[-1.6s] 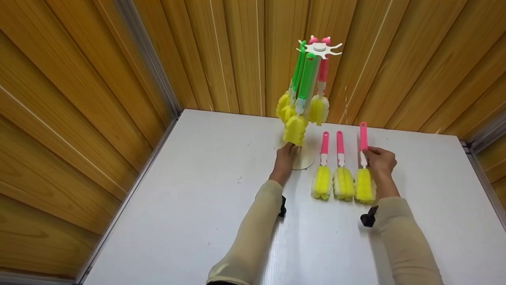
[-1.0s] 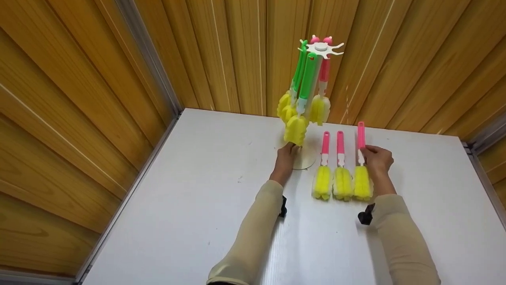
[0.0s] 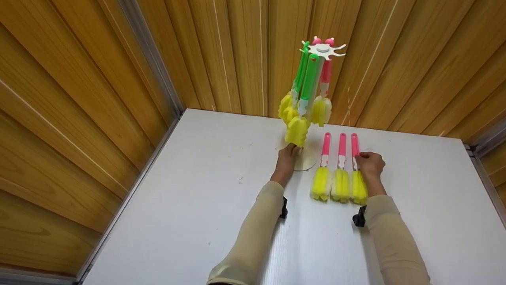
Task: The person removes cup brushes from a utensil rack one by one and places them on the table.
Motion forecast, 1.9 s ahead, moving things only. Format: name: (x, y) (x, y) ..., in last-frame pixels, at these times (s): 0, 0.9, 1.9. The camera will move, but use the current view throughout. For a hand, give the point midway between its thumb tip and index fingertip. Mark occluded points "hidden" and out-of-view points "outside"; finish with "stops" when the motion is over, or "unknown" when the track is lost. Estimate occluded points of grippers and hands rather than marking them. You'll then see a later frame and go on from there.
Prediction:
right hand: (363, 157) (364, 152) (331, 84)

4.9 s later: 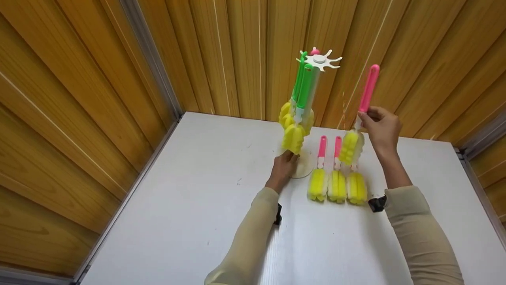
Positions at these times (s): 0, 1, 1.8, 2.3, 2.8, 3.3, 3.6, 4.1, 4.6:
pink-handled yellow sponge brush: (361, 119) (387, 147) (387, 157) (384, 162) (381, 163) (375, 165) (375, 167) (374, 174) (366, 176)
right hand: (366, 112) (394, 135) (392, 146) (390, 150) (388, 151) (380, 153) (381, 155) (379, 163) (373, 166)

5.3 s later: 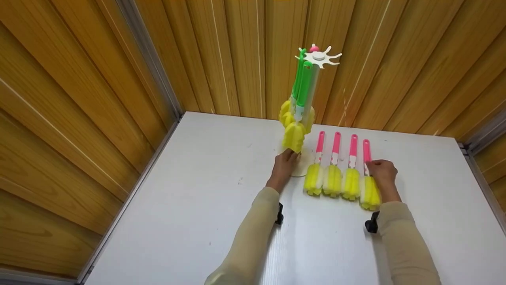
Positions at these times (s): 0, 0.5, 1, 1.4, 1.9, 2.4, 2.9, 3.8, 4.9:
left hand: (303, 153) (303, 152) (303, 153) (287, 156) (278, 144) (288, 135) (300, 118) (305, 104) (307, 110)
right hand: (374, 165) (377, 160) (337, 158) (311, 155) (300, 150) stops

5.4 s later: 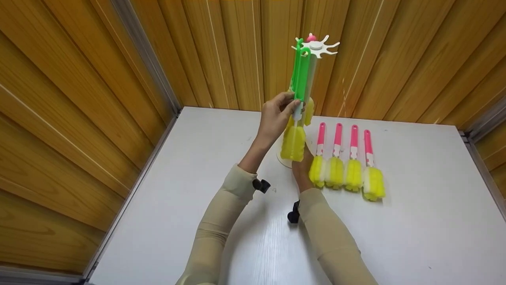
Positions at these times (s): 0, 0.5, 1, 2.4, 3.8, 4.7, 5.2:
green-handled yellow sponge brush: (299, 108) (298, 108) (295, 110) (265, 136) (269, 145) (271, 148) (270, 149)
left hand: (303, 101) (302, 102) (299, 104) (270, 128) (273, 137) (272, 142) (273, 142)

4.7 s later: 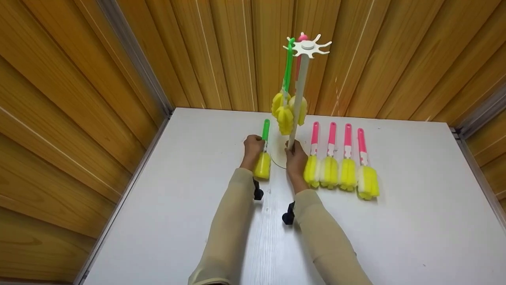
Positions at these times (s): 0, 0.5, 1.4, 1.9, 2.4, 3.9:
left hand: (266, 142) (267, 143) (278, 98) (292, 92) stops

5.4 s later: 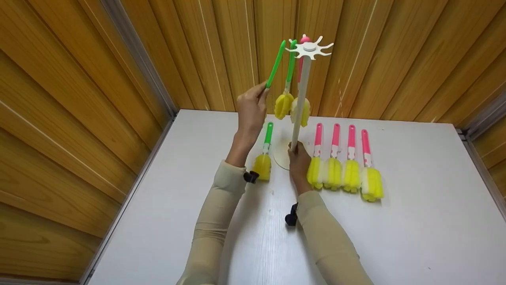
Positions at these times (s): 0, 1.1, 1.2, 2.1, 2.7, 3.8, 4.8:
green-handled yellow sponge brush: (266, 93) (243, 112) (241, 117) (241, 137) (244, 143) (251, 145) (251, 141)
left hand: (273, 89) (250, 107) (250, 111) (246, 130) (248, 135) (253, 136) (252, 133)

